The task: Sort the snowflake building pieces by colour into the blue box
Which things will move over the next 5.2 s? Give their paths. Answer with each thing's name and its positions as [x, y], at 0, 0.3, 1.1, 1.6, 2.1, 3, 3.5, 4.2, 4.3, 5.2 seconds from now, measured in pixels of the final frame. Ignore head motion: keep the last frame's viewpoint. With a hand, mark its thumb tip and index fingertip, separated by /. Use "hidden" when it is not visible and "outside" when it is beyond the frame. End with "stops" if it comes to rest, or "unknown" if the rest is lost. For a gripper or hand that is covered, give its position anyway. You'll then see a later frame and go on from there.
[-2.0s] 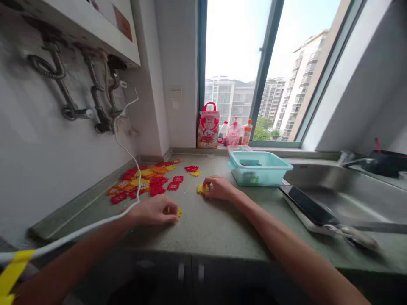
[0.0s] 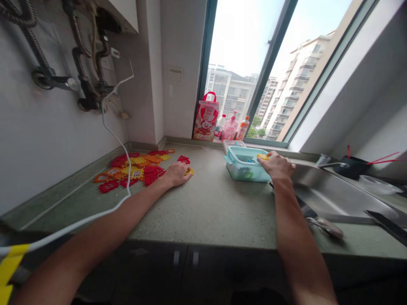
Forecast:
yellow snowflake piece: [190, 172] [192, 174] [198, 177] [199, 177] [205, 168] [200, 183] [198, 181] [211, 162] [228, 149] hidden
left hand: [192, 174]/[190, 173] [195, 177]/[190, 176] [147, 162]/[131, 163] [143, 161]/[134, 160] [194, 172]/[192, 163] [191, 184]/[197, 172] [193, 187]/[195, 172] [145, 163]/[133, 165] unknown
right hand: [258, 158]/[267, 158] [256, 158]/[265, 159] [201, 181]/[197, 177] [201, 181]/[198, 178] [203, 172]/[205, 167] [197, 188]/[201, 183] [198, 185]/[198, 180] [213, 167]/[210, 162] [230, 155]/[228, 149] [230, 157]/[227, 152]

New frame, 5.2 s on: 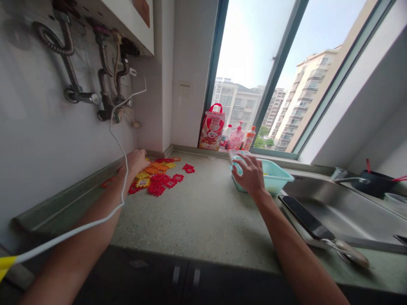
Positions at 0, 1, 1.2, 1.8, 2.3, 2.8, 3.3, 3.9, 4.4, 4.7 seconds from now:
yellow snowflake piece: hidden [199, 192] [201, 191] [208, 175] [198, 191] [198, 193] [259, 152] hidden hidden hidden
yellow snowflake piece: hidden hidden hidden hidden hidden [173, 169] [171, 171] [173, 172] [180, 176] [198, 192]
right hand: [235, 167]/[232, 162] [205, 196]/[200, 193] [207, 195]/[202, 189] [212, 181]/[208, 176] [203, 198]/[201, 193] [202, 197]/[199, 194] [257, 158]/[264, 152] [211, 181]/[209, 179] [210, 187]/[207, 185] [204, 195]/[201, 186]

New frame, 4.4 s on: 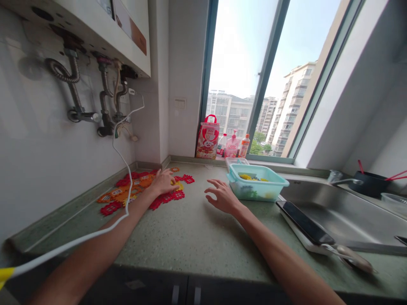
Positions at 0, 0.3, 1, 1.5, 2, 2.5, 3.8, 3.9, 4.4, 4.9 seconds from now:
yellow snowflake piece: [178, 186] [197, 202] [196, 203] [199, 192] [198, 196] [197, 197] [200, 201] [200, 201] [206, 190] hidden
left hand: [178, 186]/[175, 185] [197, 197]/[195, 196] [194, 194]/[189, 185] [189, 181]/[184, 179] [131, 201]/[130, 195] [137, 202]/[137, 198] [200, 210]/[200, 198] [200, 211]/[201, 199] [186, 179]/[188, 181] [189, 183]/[189, 182]
right hand: [208, 196]/[205, 194] [202, 204]/[199, 196] [200, 209]/[200, 202] [202, 197]/[202, 192] [202, 203]/[202, 194] [200, 203]/[197, 198] [200, 208]/[199, 197] [200, 207]/[199, 197] [208, 194]/[207, 189] [264, 167]/[265, 172]

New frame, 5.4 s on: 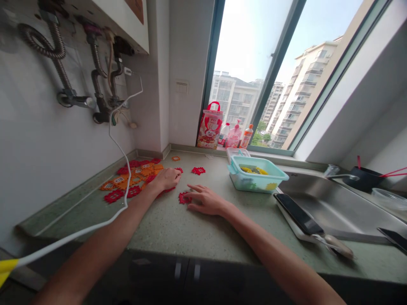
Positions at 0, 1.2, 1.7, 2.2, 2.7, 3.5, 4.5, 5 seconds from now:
red snowflake piece: [198, 170] [207, 175] hidden hidden hidden hidden hidden hidden
red snowflake piece: [184, 197] [207, 175] [199, 183] [201, 180] [202, 182] [200, 183] [196, 185] [206, 178]
red snowflake piece: hidden hidden hidden hidden [176, 190] [198, 198] [201, 200] [201, 200]
left hand: [180, 176]/[178, 180] [194, 180]/[194, 173] [181, 176]/[179, 175] [182, 172]/[183, 173] [170, 186]/[165, 184] [191, 192]/[190, 190] [186, 178]/[180, 183] [184, 176]/[178, 180]
right hand: [190, 204]/[184, 193] [209, 179]/[208, 174] [204, 189]/[204, 186] [204, 184]/[204, 181] [205, 188]/[205, 183] [203, 187]/[204, 185] [196, 190]/[200, 188] [208, 185]/[209, 181]

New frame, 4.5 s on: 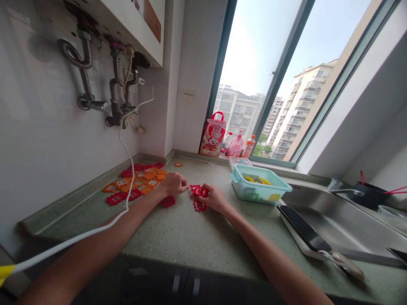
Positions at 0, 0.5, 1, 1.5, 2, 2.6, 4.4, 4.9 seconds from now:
red snowflake piece: [198, 191] [208, 186] [268, 165] hidden hidden hidden hidden hidden
red snowflake piece: [200, 206] [200, 206] [200, 206] [210, 204] [214, 193] [207, 210] [225, 187] [205, 202]
red snowflake piece: hidden hidden hidden [156, 198] [184, 204] [194, 198] [194, 198] hidden
red snowflake piece: hidden hidden hidden hidden hidden [114, 198] [116, 205] [158, 211]
left hand: [189, 184]/[182, 189] [186, 181]/[180, 186] [187, 185]/[181, 189] [166, 174]/[158, 175] [192, 208]/[184, 204] [173, 183]/[166, 185] [130, 226]/[128, 204] [154, 244]/[165, 219]
right hand: [198, 196]/[202, 195] [210, 192]/[211, 188] [265, 172]/[270, 169] [212, 200]/[210, 194] [210, 197]/[207, 193] [203, 217]/[201, 211] [202, 187]/[201, 180] [189, 201]/[191, 196]

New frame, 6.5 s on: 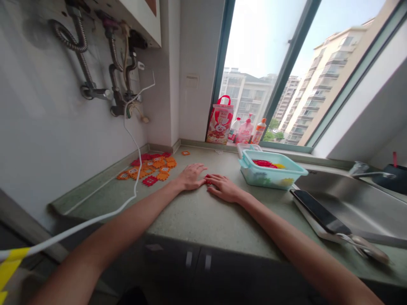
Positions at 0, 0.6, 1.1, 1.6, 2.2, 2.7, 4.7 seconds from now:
red snowflake piece: [207, 180] [219, 179] [218, 178] [219, 179] [219, 179] [221, 177] [214, 183]
red snowflake piece: hidden hidden hidden [152, 153] [166, 147] [206, 180] hidden
left hand: [206, 179]/[208, 169] [158, 158]/[152, 153] unknown
right hand: [211, 186]/[206, 180] [220, 183]/[214, 179] [221, 181]/[215, 178] [220, 181]/[215, 179] [220, 181]/[215, 181] [222, 181]/[219, 176] [212, 188]/[210, 184]

